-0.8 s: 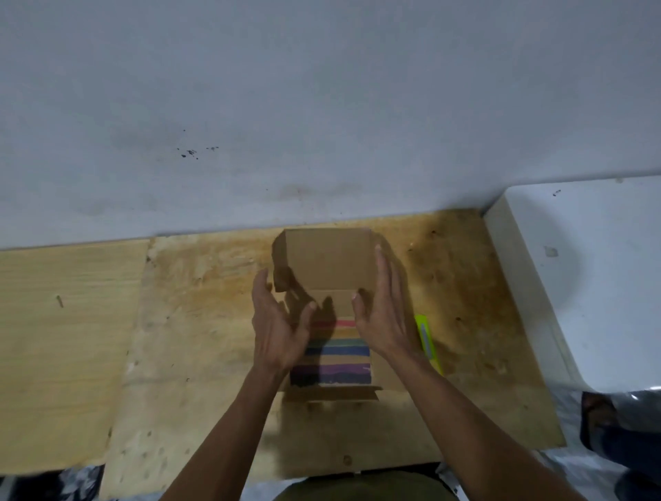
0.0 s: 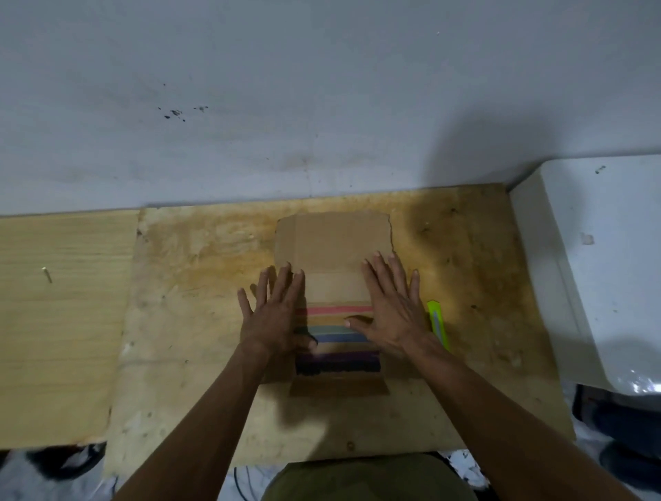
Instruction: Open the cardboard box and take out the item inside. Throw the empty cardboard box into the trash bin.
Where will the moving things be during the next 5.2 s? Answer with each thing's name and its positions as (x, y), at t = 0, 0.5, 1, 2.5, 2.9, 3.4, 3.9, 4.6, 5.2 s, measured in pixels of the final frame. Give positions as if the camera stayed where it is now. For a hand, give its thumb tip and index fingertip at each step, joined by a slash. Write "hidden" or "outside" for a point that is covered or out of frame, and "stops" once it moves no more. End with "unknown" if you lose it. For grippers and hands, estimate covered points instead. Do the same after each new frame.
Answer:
brown cardboard box with colored stripes inside: (336, 308) (335, 333) (335, 337) (342, 377) (341, 377) (340, 377) (338, 378) (344, 370) (502, 440)
left hand: (320, 342)/(297, 268) (326, 399)/(293, 325) (315, 338)/(289, 312) (301, 356)/(298, 325) (315, 391)/(310, 349) (311, 392)/(256, 354) (331, 376)/(316, 351) (329, 364)/(296, 325) (503, 418)/(478, 364)
right hand: (345, 319)/(369, 260) (348, 396)/(377, 326) (367, 334)/(382, 309) (381, 344)/(381, 318) (371, 376)/(368, 352) (370, 378)/(418, 335) (365, 369)/(355, 359) (362, 363)/(390, 338) (541, 434)/(573, 409)

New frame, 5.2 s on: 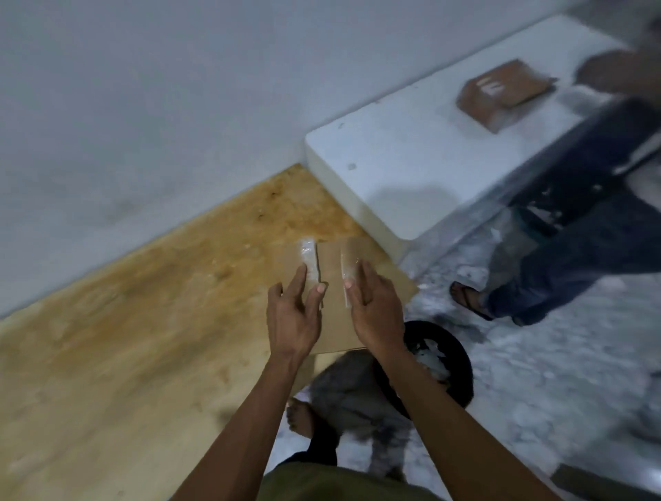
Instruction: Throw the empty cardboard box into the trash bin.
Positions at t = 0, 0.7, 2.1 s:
brown cardboard box with colored stripes inside: (328, 295) (494, 427) (488, 402)
left hand: (319, 281)/(300, 263) (476, 406)/(466, 389) (487, 351)/(466, 339)
right hand: (352, 279)/(368, 256) (520, 416)/(519, 405) (520, 365)/(518, 362)

